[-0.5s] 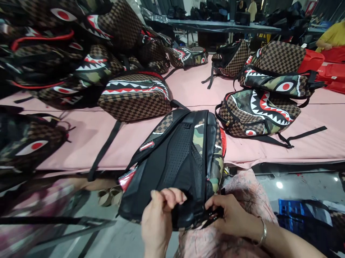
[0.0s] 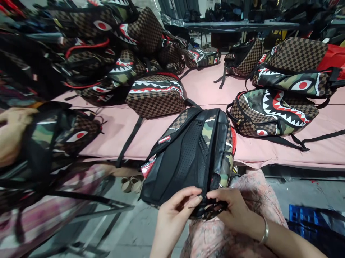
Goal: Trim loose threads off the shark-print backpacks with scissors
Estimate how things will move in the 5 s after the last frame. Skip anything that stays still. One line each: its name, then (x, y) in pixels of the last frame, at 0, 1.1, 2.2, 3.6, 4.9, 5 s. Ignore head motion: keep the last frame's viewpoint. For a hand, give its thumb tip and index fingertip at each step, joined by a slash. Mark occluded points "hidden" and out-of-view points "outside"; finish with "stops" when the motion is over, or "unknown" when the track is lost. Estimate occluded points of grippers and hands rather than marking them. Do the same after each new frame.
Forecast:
shark-print backpack with black padded back: (190, 158) (188, 157) (188, 158) (189, 157) (183, 161) (182, 163)
small black thread scissors: (215, 206) (211, 208) (203, 179) (211, 183) (203, 167) (204, 162)
left hand: (200, 198)/(197, 194) (176, 181)/(187, 189) (192, 173)/(188, 178) (188, 168)/(185, 171) (192, 169)/(177, 161) (192, 169)/(176, 161)
right hand: (215, 208)/(205, 206) (209, 210)/(208, 197) (211, 178)/(207, 176) (216, 185)/(214, 189) (201, 166)/(199, 171) (197, 165)/(203, 171)

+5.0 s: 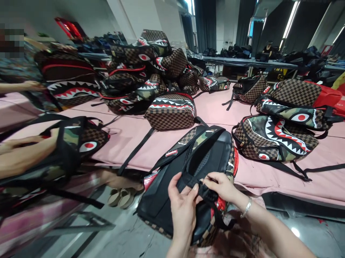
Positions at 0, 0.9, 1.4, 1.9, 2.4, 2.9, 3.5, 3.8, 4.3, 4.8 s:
shark-print backpack with black padded back: (190, 178) (189, 175) (189, 174) (190, 175) (191, 174) (193, 173) (195, 174) stops
small black thread scissors: (209, 180) (209, 180) (211, 191) (208, 190) (214, 188) (213, 197) (208, 196) (207, 204) (223, 199) (211, 208)
left hand: (198, 185)/(184, 175) (204, 196)/(201, 192) (202, 190)/(199, 190) (202, 191)/(200, 191) (202, 195)/(200, 194) (205, 197)/(204, 195) (199, 203)/(199, 204) (196, 208)/(193, 215) (198, 205)/(198, 199) (200, 207)/(198, 202)
right hand: (202, 182)/(207, 189) (200, 181)/(202, 187) (217, 195)/(214, 191) (216, 191)/(210, 187) (223, 189)/(218, 188) (221, 197)/(217, 198) (204, 202)/(206, 204) (205, 206)/(206, 208) (218, 201)/(216, 194) (214, 213)/(210, 208)

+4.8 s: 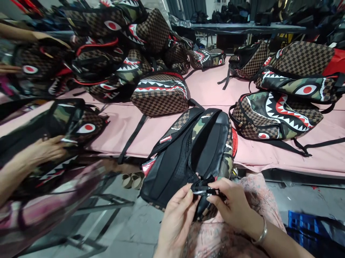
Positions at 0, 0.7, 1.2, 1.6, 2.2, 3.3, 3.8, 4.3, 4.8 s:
shark-print backpack with black padded back: (190, 158) (190, 159) (189, 159) (189, 160) (188, 160) (187, 165) (183, 163) (185, 161) (187, 162)
small black thread scissors: (207, 191) (210, 186) (205, 188) (203, 188) (204, 186) (216, 201) (221, 204) (214, 204) (225, 193)
left hand: (195, 191)/(194, 186) (194, 187)/(195, 184) (191, 182)/(191, 182) stops
right hand: (210, 196)/(207, 191) (211, 187)/(208, 189) (212, 192)/(209, 186) (210, 193)/(205, 184) (210, 189)/(206, 184) (206, 209)/(211, 216) (223, 213)/(220, 205) (208, 209)/(208, 207) (216, 202)/(215, 194)

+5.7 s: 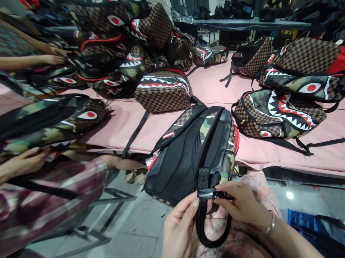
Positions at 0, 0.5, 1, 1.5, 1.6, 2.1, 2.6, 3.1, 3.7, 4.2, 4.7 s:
shark-print backpack with black padded back: (193, 154) (188, 162) (180, 164) (176, 160) (175, 158) (170, 154) (168, 154) (166, 155) (168, 157) (165, 160) (170, 161)
small black thread scissors: (213, 194) (228, 185) (200, 138) (181, 135) (179, 136) (173, 137) (173, 136) (172, 138) (166, 141) (162, 145) (176, 148)
left hand: (203, 201)/(203, 194) (165, 142)/(164, 140) (173, 156)/(179, 148) (164, 158)/(169, 151) (162, 158)/(168, 150) (160, 156)/(167, 152) (157, 156)/(166, 152) (155, 156)/(166, 152) (158, 156)/(168, 153) (159, 157)/(167, 145) (171, 150)/(175, 140)
right hand: (217, 202)/(214, 196) (223, 187)/(223, 186) (207, 140)/(201, 134) (184, 137)/(183, 134) (182, 137)/(181, 134) (177, 138)/(175, 135) (178, 136)/(175, 135) (176, 137)/(174, 136) (169, 140)/(167, 141) (167, 143)/(164, 147) (184, 151)/(179, 148)

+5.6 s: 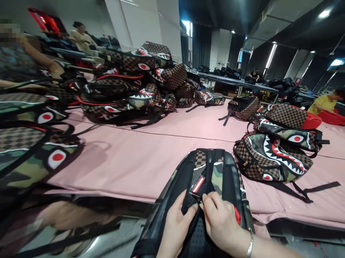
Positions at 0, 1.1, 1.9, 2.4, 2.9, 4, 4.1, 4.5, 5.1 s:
shark-print backpack with black padded back: (198, 211) (205, 204) (204, 202) (202, 202) (200, 198) (194, 204) (194, 204) (195, 205) (210, 189)
small black thread scissors: (198, 199) (211, 188) (207, 182) (206, 179) (203, 176) (192, 186) (190, 188) (205, 163) (246, 192)
left hand: (199, 202)/(196, 186) (199, 196)/(197, 189) (197, 196)/(197, 191) (193, 198)/(193, 192) (192, 196)/(194, 192) (192, 201)/(195, 194) (192, 201)/(195, 194) (181, 195)/(179, 190) (230, 183)/(231, 177)
right hand: (206, 207)/(201, 200) (211, 191)/(210, 191) (209, 184)/(209, 184) (208, 181)/(208, 180) (205, 178)/(205, 177) (193, 190)/(193, 187) (192, 192)/(192, 189) (209, 161)/(211, 159) (237, 192)/(238, 184)

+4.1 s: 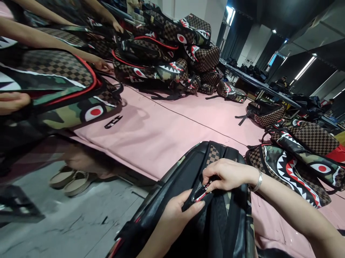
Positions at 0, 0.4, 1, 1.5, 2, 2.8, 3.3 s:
shark-print backpack with black padded back: (203, 206) (205, 207) (222, 193) (224, 194) (222, 185) (222, 184) (226, 185)
small black thread scissors: (205, 188) (229, 164) (257, 210) (251, 221) (255, 196) (252, 183) (251, 180)
left hand: (203, 202)/(206, 193) (193, 191)/(189, 182) (247, 195)/(247, 188) (250, 185)/(251, 187) (245, 172)/(243, 174) (245, 169)/(241, 171) (249, 167)/(245, 170)
right hand: (206, 192)/(207, 189) (235, 165)/(235, 162) (249, 208)/(249, 197) (244, 220)/(246, 207) (256, 201)/(254, 196) (256, 187)/(254, 187) (255, 183)/(252, 184)

